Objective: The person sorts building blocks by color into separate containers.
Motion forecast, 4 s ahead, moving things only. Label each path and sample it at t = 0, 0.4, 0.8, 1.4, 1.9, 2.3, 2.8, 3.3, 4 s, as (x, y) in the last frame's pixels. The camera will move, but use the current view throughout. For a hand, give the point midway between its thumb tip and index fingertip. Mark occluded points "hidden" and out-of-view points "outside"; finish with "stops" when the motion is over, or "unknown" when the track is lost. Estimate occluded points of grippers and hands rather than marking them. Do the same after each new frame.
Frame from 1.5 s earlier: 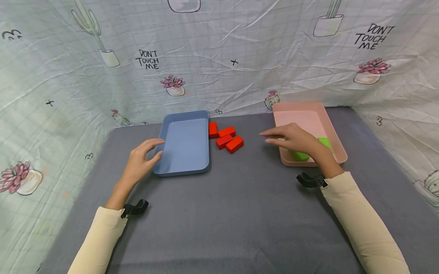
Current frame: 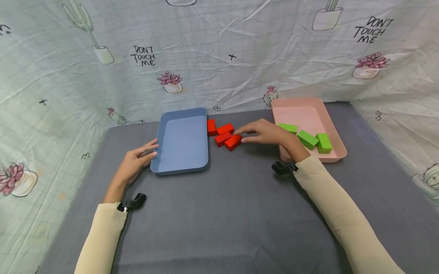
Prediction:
red block: (233, 142) (233, 142) (233, 142) (233, 145) (234, 146) (236, 147) (236, 150) (237, 151) (234, 153)
right hand: (237, 139) (234, 140) (234, 140) (234, 142) (234, 145) (235, 146) (237, 148) (237, 149) (234, 152)

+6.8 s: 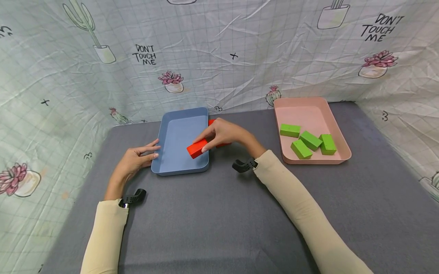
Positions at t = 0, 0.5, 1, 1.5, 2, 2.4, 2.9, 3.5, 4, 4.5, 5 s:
red block: (197, 149) (193, 149) (190, 149) (184, 149) (177, 151) (173, 152) (175, 154) stops
right hand: (196, 147) (193, 148) (189, 149) (183, 148) (175, 149) (171, 150) (172, 152) (175, 152) (188, 144) (205, 143) (214, 140)

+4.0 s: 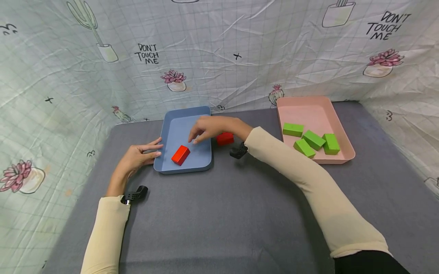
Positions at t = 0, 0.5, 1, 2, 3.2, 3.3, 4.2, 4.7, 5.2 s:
right hand: (191, 144) (208, 143) (217, 139) (229, 129) (227, 129) (228, 129) (225, 124) (225, 127) (224, 128)

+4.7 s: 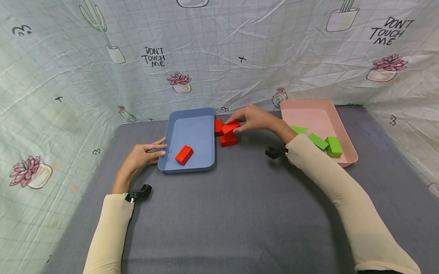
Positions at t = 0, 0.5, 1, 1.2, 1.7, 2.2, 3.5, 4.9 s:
red block: (230, 129) (229, 130) (228, 132) (227, 132) (225, 133) (219, 133) (212, 135) (202, 141)
right hand: (229, 129) (227, 130) (228, 132) (227, 133) (225, 133) (220, 133) (212, 136) (202, 141)

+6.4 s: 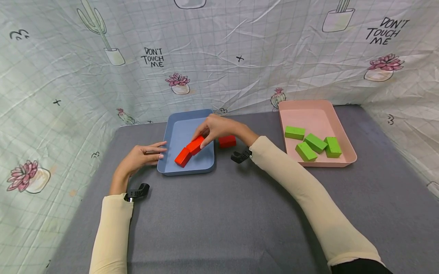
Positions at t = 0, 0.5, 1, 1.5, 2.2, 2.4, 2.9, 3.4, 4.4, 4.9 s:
red block: (195, 145) (198, 150) (197, 155) stops
right hand: (195, 145) (196, 151) (195, 156) (195, 155) (193, 154) (192, 154) (198, 145) (216, 142) (225, 140) (226, 142)

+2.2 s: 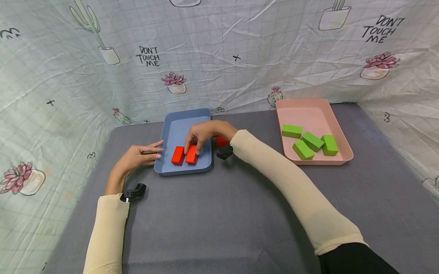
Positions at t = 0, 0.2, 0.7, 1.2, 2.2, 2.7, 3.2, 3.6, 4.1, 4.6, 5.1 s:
right hand: (190, 154) (190, 154) (195, 145) (213, 142) (222, 140) (223, 141) (223, 141) (223, 142) (223, 141) (223, 140) (222, 137)

